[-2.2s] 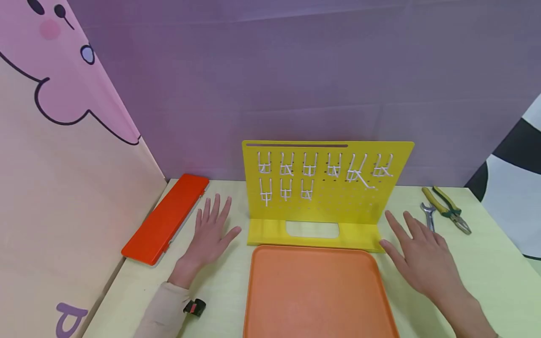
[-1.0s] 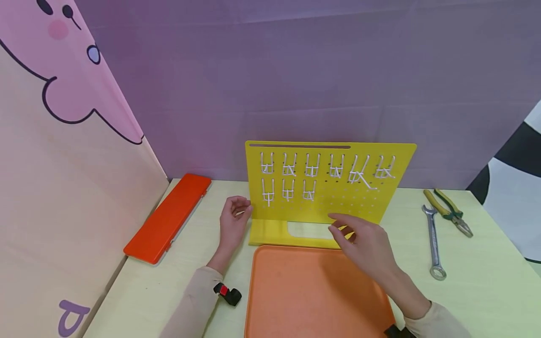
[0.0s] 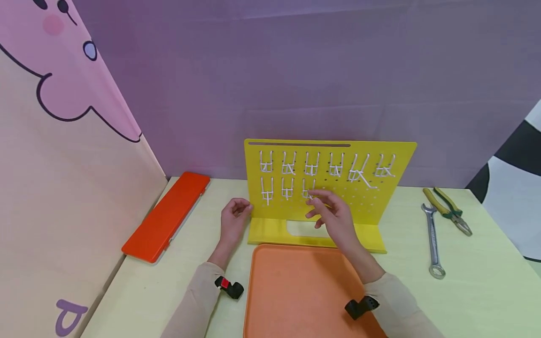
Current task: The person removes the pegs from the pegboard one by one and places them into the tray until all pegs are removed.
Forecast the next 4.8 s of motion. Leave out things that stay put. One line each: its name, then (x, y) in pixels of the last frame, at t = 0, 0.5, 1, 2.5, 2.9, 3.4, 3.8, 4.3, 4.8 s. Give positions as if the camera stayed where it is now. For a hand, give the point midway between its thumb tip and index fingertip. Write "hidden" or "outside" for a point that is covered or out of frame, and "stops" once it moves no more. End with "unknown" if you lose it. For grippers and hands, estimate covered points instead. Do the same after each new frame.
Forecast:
white wire peg hook: (309, 191) (308, 190) (307, 197) (278, 261) (269, 265) (265, 263) stops
right hand: (320, 196) (315, 197) (317, 202) (287, 248) (279, 252) (274, 251) (275, 251) (281, 241) (292, 218)

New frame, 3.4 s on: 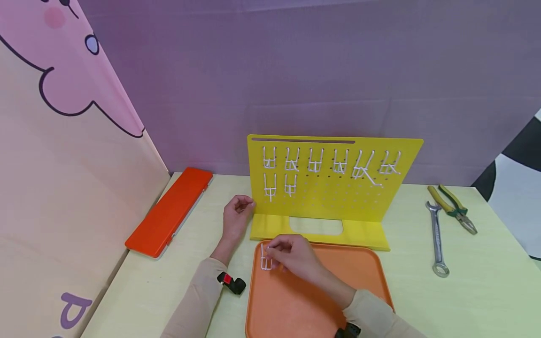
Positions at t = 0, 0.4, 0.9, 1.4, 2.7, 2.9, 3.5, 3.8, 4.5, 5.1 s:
white wire peg hook: (291, 186) (291, 186) (291, 186) (291, 186) (290, 186) (290, 186) (289, 186) (287, 195) (286, 224) (285, 243)
right hand: (277, 248) (277, 248) (283, 238) (294, 216) (297, 194) (297, 195) (297, 197) (299, 202) (299, 218) (298, 232)

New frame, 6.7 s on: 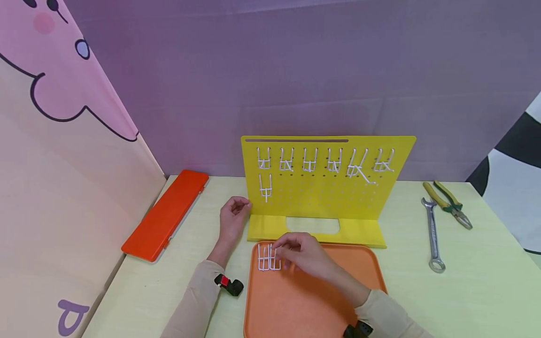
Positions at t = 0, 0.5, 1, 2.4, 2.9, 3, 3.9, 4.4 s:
white wire peg hook: (265, 189) (265, 189) (265, 189) (266, 188) (265, 188) (264, 188) (263, 209) (275, 231)
right hand: (285, 248) (289, 237) (288, 224) (274, 199) (272, 202) (272, 202) (277, 209) (287, 221)

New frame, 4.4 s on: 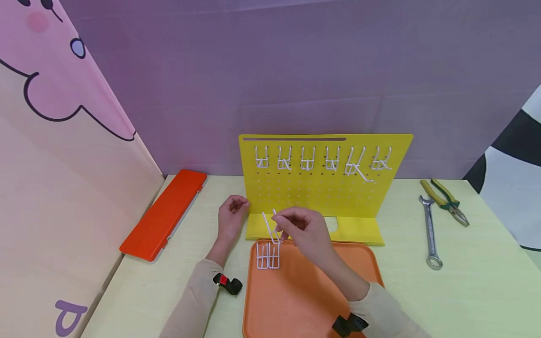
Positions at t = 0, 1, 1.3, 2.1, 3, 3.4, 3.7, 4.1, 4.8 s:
white wire peg hook: (274, 230) (287, 259) stops
right hand: (285, 220) (297, 244) (296, 246) (303, 239) (369, 194) (393, 179) (392, 169) (392, 166) (398, 169)

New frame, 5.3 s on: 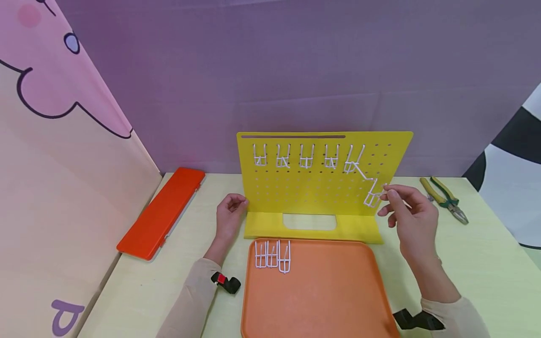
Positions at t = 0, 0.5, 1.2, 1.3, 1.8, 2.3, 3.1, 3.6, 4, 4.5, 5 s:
white wire peg hook: (374, 194) (352, 218) (323, 239) (319, 241) (303, 251) (298, 256) stops
right hand: (391, 188) (365, 210) (335, 227) (330, 230) (312, 239) (307, 243) (307, 242) (322, 224) (344, 204) (373, 189) (371, 176)

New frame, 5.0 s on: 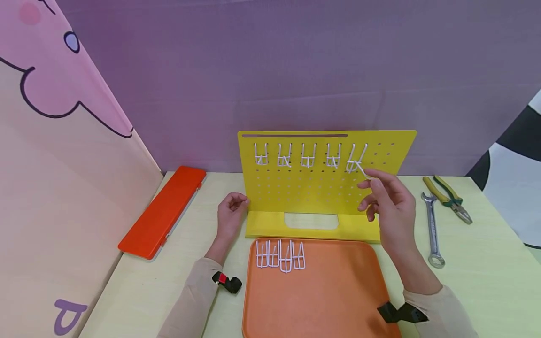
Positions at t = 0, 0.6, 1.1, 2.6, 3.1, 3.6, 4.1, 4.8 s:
long white wire peg hook: (355, 161) (356, 161) (357, 161) (343, 222) (326, 245) (317, 254) (311, 258) (312, 259)
right hand: (374, 175) (372, 176) (372, 178) (360, 208) (339, 225) (328, 235) (323, 240) (322, 241)

